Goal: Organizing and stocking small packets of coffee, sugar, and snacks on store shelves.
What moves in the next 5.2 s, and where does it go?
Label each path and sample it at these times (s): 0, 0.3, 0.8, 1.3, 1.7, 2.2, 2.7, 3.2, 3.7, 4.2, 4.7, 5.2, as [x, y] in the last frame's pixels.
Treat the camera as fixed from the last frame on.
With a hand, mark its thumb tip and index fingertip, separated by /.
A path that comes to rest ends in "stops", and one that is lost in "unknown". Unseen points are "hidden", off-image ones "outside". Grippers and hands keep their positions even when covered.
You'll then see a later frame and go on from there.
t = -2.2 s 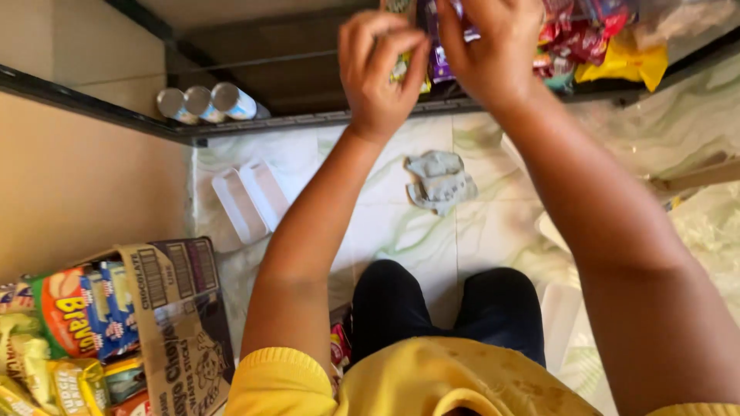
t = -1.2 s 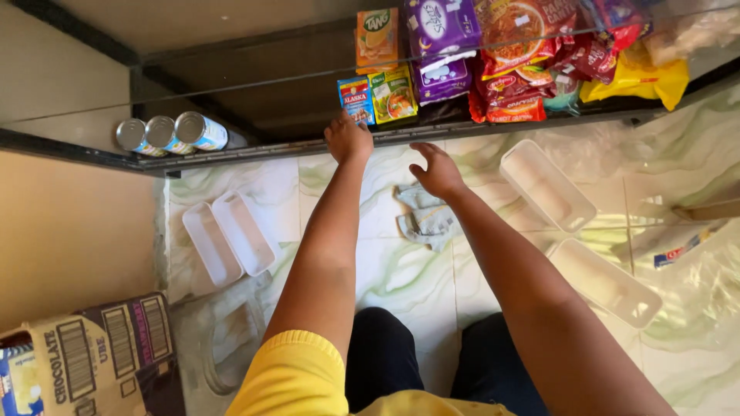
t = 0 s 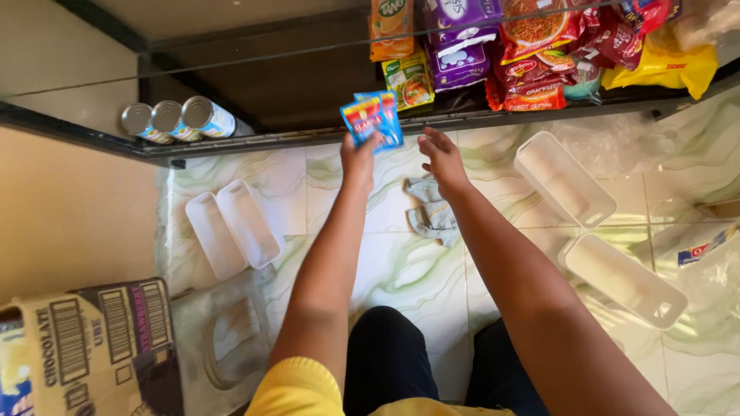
blue Alaska milk sachets: [372, 121] [369, 171] [289, 164] outside outside outside outside hidden hidden hidden hidden hidden
left hand: [378, 133]/[368, 126] [381, 178]/[369, 166] [305, 168]/[281, 131] outside outside outside outside [192, 98]/[158, 67] [100, 317]/[31, 307] [147, 346]/[75, 332] [250, 280]/[230, 253] [354, 224]/[355, 207]
right hand: [421, 139]/[423, 130] [408, 141]/[384, 138] [308, 128]/[308, 120] outside outside outside outside [187, 104]/[136, 85] [83, 331]/[8, 332] [150, 333]/[100, 333] [246, 275]/[232, 269] [362, 225]/[358, 217]

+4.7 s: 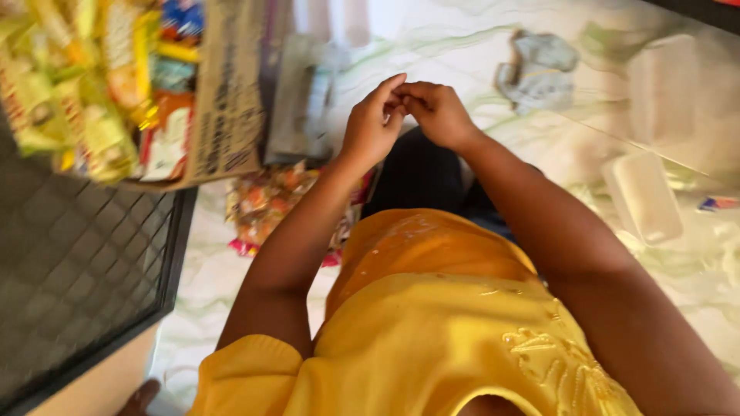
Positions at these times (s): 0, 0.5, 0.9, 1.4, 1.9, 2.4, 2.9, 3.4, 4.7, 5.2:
white plastic tray: [643, 196] [643, 196] [582, 154] [610, 77] [593, 20] [564, 59] [561, 95] [561, 95] hidden hidden
white plastic tray: [663, 90] [663, 90] [663, 90] [663, 90] [663, 90] hidden hidden hidden outside hidden
white plastic tray: hidden [480, 255] [480, 255] [480, 255] [480, 255] [480, 255] [509, 212] [578, 83] [467, 47] [414, 51]
white plastic tray: [350, 21] [350, 21] [350, 21] [350, 21] [350, 21] [350, 21] [350, 21] [350, 21] [350, 21] outside
left hand: [403, 109]/[405, 72] [488, 109]/[496, 93] [488, 122]/[494, 111] [528, 91]/[535, 61] [528, 48]/[531, 10] [518, 82]/[533, 37] [510, 180]/[552, 149] [501, 110]/[525, 81] [355, 47]/[350, 25] [361, 45]/[369, 32]
right hand: [405, 101]/[393, 90] [499, 113]/[497, 105] [547, 197]/[565, 182] [537, 144]/[543, 125] [547, 75]/[550, 59] [526, 98]/[546, 78] [484, 209]/[545, 205] [537, 93]/[571, 61] [441, 42]/[467, 29] [416, 31]/[438, 38]

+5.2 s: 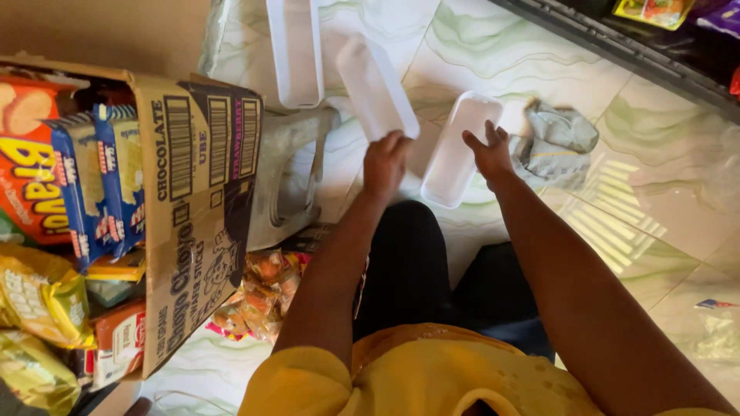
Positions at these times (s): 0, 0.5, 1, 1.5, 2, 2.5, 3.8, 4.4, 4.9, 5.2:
white plastic tray: [460, 150] [424, 166] hidden hidden hidden hidden hidden hidden hidden hidden
white plastic tray: [377, 90] [459, 119] [467, 131] [472, 115] [475, 83] hidden hidden hidden hidden hidden
white plastic tray: [296, 49] [296, 49] [296, 49] [350, 32] [506, 93] [494, 102] [507, 124] [683, 209] [686, 300] outside
left hand: [400, 152]/[409, 139] [456, 212]/[459, 205] [434, 145]/[433, 138] [365, 102]/[367, 91] [474, 180]/[490, 165] [479, 173]/[490, 146] [447, 141]/[446, 120] [529, 181]/[536, 157] [544, 231]/[552, 218] [570, 193]/[576, 182]
right hand: [464, 132]/[487, 122] [495, 109]/[490, 102] [468, 155]/[486, 132] [474, 146]/[492, 124] [466, 153]/[474, 137] [488, 136]/[507, 121] [482, 150]/[493, 140] [566, 198]/[578, 182] [579, 250]/[607, 255] [606, 210]/[629, 204]

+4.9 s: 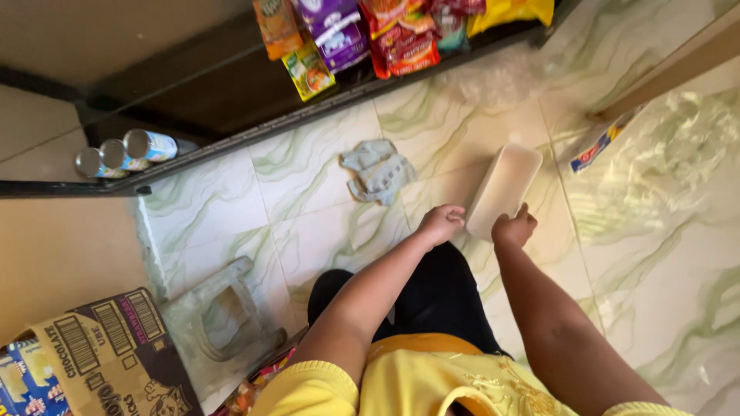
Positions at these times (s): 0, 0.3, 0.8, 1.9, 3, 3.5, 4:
white plastic tray: [504, 191] [567, 129] stops
left hand: [464, 222]/[463, 210] [439, 188]/[439, 178] [377, 111]/[380, 104] [151, 9]/[152, 9] unknown
right hand: [505, 214]/[527, 201] [462, 179]/[473, 165] [384, 105]/[377, 92] outside unknown

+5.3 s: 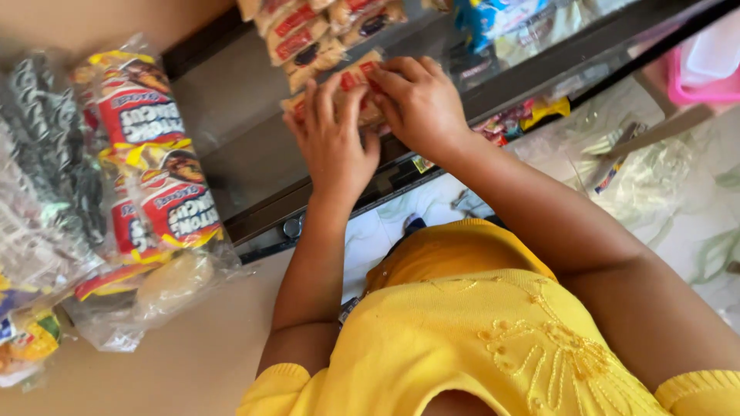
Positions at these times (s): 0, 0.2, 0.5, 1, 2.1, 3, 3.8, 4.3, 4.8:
translucent white plastic container: [713, 49] [713, 49] [713, 49] [713, 49] outside [717, 60] stops
pink plastic basket: [705, 69] [705, 69] [705, 69] [705, 69] [654, 121] [613, 207] [408, 186] [171, 280] [193, 248]
brown sugar packet with red label: [338, 98] [343, 108] [379, 108] [379, 108] [379, 108] [379, 108] [379, 108] [311, 132] [319, 79]
left hand: [371, 134]/[367, 91] [390, 133]/[391, 101] [551, 146]/[558, 130] [626, 155]/[628, 137] [572, 169]/[564, 149] [526, 190]/[530, 177] [299, 248]/[275, 202] [129, 295]/[111, 259] [161, 269]/[146, 244]
right hand: [380, 97]/[374, 76] [400, 119]/[392, 90] [553, 141]/[553, 119] [649, 130]/[658, 116] outside [651, 183]/[628, 161] [508, 62]/[474, 53] [343, 111]/[312, 71] [368, 70]/[361, 12]

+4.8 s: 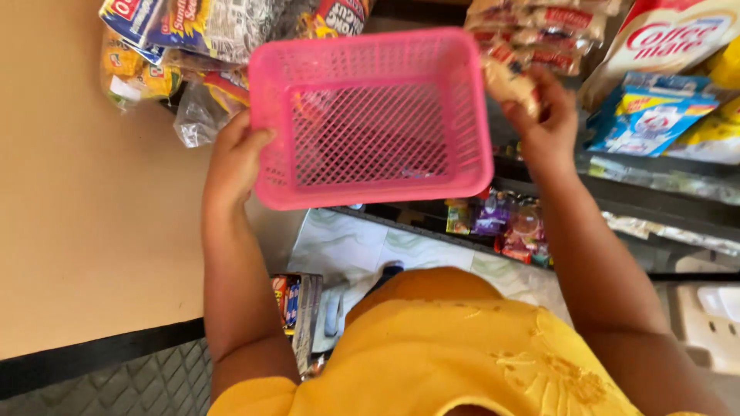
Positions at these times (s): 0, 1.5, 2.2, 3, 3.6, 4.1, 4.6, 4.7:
pink plastic basket: [370, 118] [519, 125] stops
brown sugar packet with red label: [509, 83] [426, 83] [441, 102] [432, 92] [472, 89] [510, 84] [646, 103] [646, 103]
left hand: [270, 130]/[274, 107] [423, 128]/[428, 46] [439, 113]/[461, 94] [418, 86]/[418, 79] [444, 155]/[458, 86] [441, 164]/[459, 82] [611, 22]/outside [608, 50]/outside
right hand: [502, 112]/[527, 73] [445, 118]/[441, 74] [440, 156]/[468, 108] [433, 124]/[462, 82] [451, 159]/[461, 103] [476, 165]/[476, 106] [656, 3]/outside outside

